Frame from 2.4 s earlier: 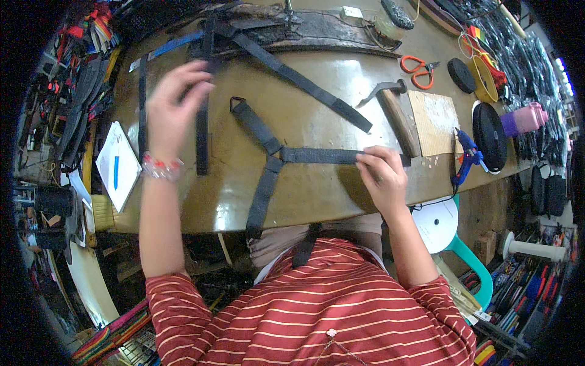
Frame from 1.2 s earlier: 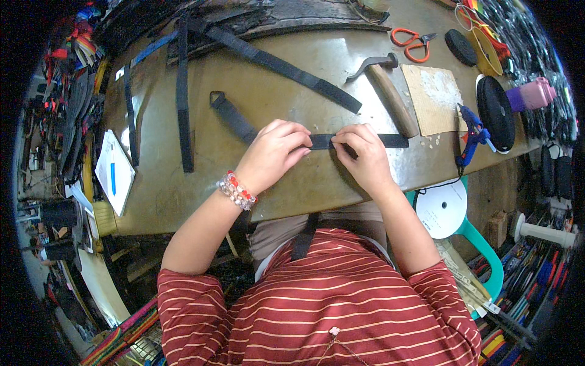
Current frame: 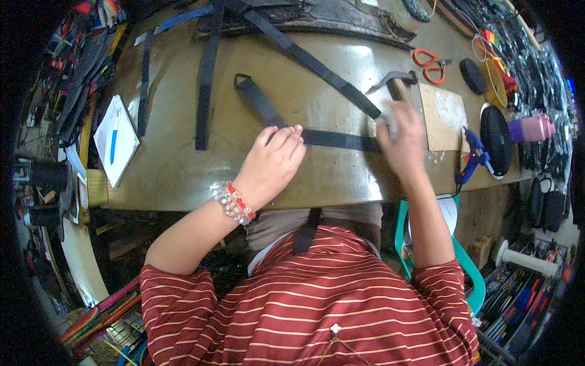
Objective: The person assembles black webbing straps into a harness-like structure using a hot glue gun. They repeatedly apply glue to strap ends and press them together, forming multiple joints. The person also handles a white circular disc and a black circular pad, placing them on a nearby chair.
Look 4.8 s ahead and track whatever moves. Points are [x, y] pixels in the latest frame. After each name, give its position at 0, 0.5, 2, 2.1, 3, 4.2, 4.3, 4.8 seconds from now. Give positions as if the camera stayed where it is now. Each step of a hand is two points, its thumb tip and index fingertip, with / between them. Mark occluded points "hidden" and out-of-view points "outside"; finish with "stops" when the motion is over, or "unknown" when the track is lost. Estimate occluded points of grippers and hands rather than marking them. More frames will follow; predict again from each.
black Y-shaped webbing harness: [291, 134] [292, 133] [322, 105] [322, 102] [323, 103] [327, 104] [321, 106] [321, 106]
short black webbing strap with ring: [144, 81] [144, 81] [144, 81] [144, 81] [144, 81] [144, 81] [144, 81] [148, 52]
wooden-handled hammer: [399, 90] [358, 148] [425, 103] stops
blue hot glue gun: [475, 153] [475, 153] [475, 153] [475, 153] [369, 132] [358, 120] [462, 87] [481, 151]
left hand: [293, 157]/[301, 141] [292, 153]/[293, 138] [321, 131]/[321, 104] [319, 132]/[316, 106] [324, 145]/[323, 111] [325, 152]/[324, 109] [311, 126]/[302, 92] [155, 62]/[140, 54]
right hand: [383, 127]/[380, 107] [365, 181]/[365, 145] [444, 69]/[444, 45] [453, 94]/[471, 78] [367, 151]/[378, 137] [381, 132]/[392, 115] [451, 101]/[458, 96] [471, 169]/[482, 168]

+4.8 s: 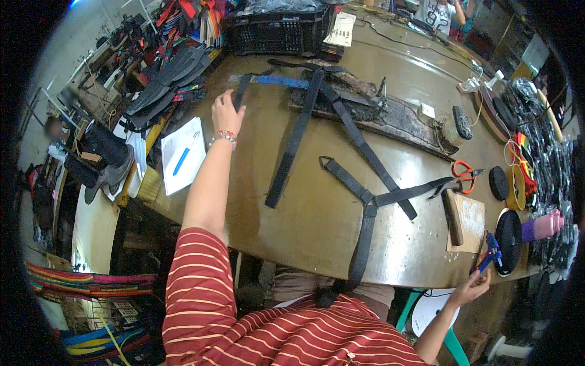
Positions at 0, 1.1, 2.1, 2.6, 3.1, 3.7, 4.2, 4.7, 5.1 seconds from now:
short black webbing strap with ring: [239, 94] [220, 179] [332, 238] [351, 229] [355, 229] [360, 224] stops
blue hot glue gun: [491, 252] [487, 254] [487, 254] [487, 254] [487, 254] [487, 254] [487, 254] [487, 254] [511, 240]
left hand: [241, 105]/[230, 92] [227, 141]/[224, 134] [326, 239]/[326, 228] [348, 236]/[347, 227] [353, 236]/[355, 226] [354, 235]/[355, 227] [346, 238]/[352, 229] stops
right hand: [479, 268]/[489, 267] [451, 248]/[453, 245] [348, 216]/[348, 214] [382, 206]/[377, 199] [378, 212]/[371, 204] [380, 224]/[369, 214] [379, 231]/[375, 219] [486, 242]/[508, 242] [508, 243]/[504, 248]

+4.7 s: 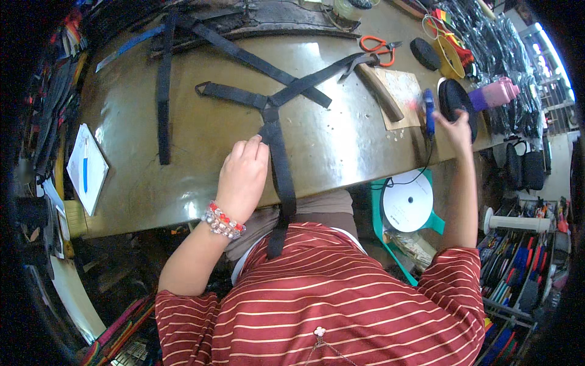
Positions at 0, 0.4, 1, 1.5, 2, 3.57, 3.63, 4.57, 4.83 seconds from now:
blue hot glue gun: [429, 112] [464, 99] [457, 111] [452, 114] [308, 140] [306, 150] [308, 153] [323, 84] [437, 124]
left hand: [259, 160]/[260, 150] [261, 160]/[262, 148] [261, 161]/[261, 147] [264, 159]/[264, 150] [280, 173]/[262, 147] [285, 194]/[261, 148] [286, 193]/[261, 147] [279, 194]/[258, 149] [276, 179]/[259, 146]
right hand: [433, 114]/[459, 111] [459, 110]/[456, 117] [455, 117]/[453, 116] [448, 121]/[455, 125] [335, 156]/[343, 139] [329, 160]/[340, 140] [331, 169]/[342, 147] [346, 100]/[357, 84] [427, 128]/[435, 131]

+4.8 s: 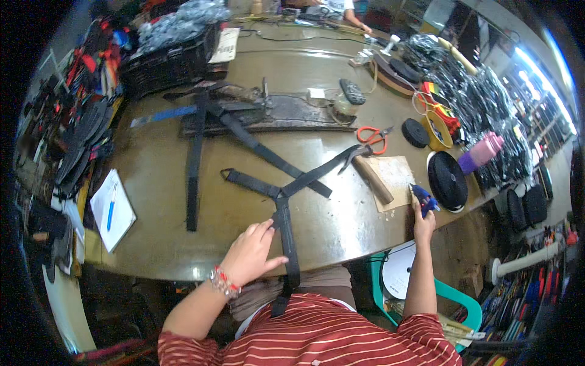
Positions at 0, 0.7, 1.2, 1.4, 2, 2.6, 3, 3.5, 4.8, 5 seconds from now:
short black webbing strap with ring: [276, 221] [258, 242] stops
black velcro strip: hidden hidden hidden hidden hidden [307, 210] [294, 228] [290, 229] [287, 234] [287, 235]
left hand: [284, 255]/[271, 228] [223, 167]/[223, 162] [216, 124]/[218, 118] [213, 127]/[215, 120] [201, 121]/[197, 117] [290, 243]/[286, 234] [284, 279]/[288, 264] [285, 280]/[288, 263] [283, 207]/[280, 202] [283, 209]/[281, 204]
right hand: [417, 203]/[427, 204] [343, 234]/[345, 231] [335, 237]/[339, 235] [335, 238]/[339, 236] [337, 229]/[339, 226] [304, 226]/[308, 221] [295, 236]/[297, 234] [292, 237]/[296, 234] [291, 239]/[286, 221] [290, 240]/[286, 223]

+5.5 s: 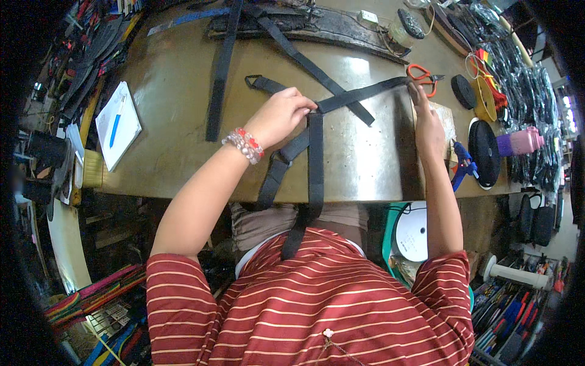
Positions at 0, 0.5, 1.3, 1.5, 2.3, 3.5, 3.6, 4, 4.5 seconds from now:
black Y-shaped webbing harness: [317, 109] [316, 108] [319, 121] [320, 116] [316, 117] outside outside outside hidden
black webbing harness with velcro ends: [248, 8] [248, 8] [248, 8] [248, 8] [248, 8] [248, 8] [248, 8] outside hidden
short black webbing strap with ring: [280, 160] [280, 160] [283, 180] [283, 180] [285, 181] [216, 29] [214, 34] [170, 63] hidden
black velcro strip: [315, 151] [315, 151] [320, 163] [321, 155] [321, 155] [232, 30] [232, 33] [203, 11] hidden
wooden-handled hammer: [413, 95] [352, 162] [407, 137] stops
left hand: [307, 113]/[311, 109] [294, 112]/[309, 109] [315, 151]/[311, 134] [316, 146]/[314, 132] [320, 139]/[316, 137] [239, 8]/[227, 9] [240, 10]/[225, 14] outside unknown
right hand: [417, 114]/[419, 92] [350, 181]/[348, 147] [391, 153]/[391, 138] [326, 163]/[329, 158] [316, 170]/[327, 177] [224, 62]/[236, 47] [228, 69]/[240, 57] [227, 90]/[233, 84] [252, 133]/[251, 127]

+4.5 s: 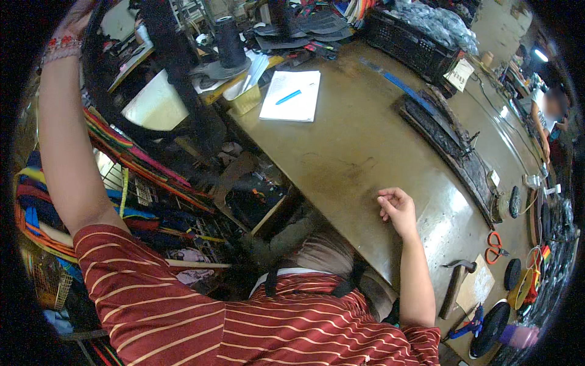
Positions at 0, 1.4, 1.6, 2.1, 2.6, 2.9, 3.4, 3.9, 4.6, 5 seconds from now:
black Y-shaped webbing harness: [160, 37] hidden [164, 112] [164, 112] [164, 112] [164, 112] [164, 112] hidden hidden hidden
black webbing harness with velcro ends: [174, 59] hidden [161, 120] [161, 120] [161, 120] [161, 120] [161, 120] hidden hidden hidden
orange-handled scissors: [496, 248] [496, 248] [496, 248] [496, 248] [496, 248] [496, 248] [496, 248] [496, 248] [496, 243] [525, 287]
dark wooden cutter board with blue ruler: [452, 154] [452, 154] [452, 154] [452, 154] [452, 154] [452, 154] [452, 154] [461, 151] [463, 144] [463, 144]
right hand: [379, 199]/[380, 194] [384, 200]/[387, 203] [477, 184]/[483, 176] [469, 210]/[481, 197] [410, 260]/[421, 248] [410, 258]/[421, 247] [481, 232]/[480, 231] [491, 205]/[492, 206] [497, 243]/[501, 247] [525, 290]/[526, 292]

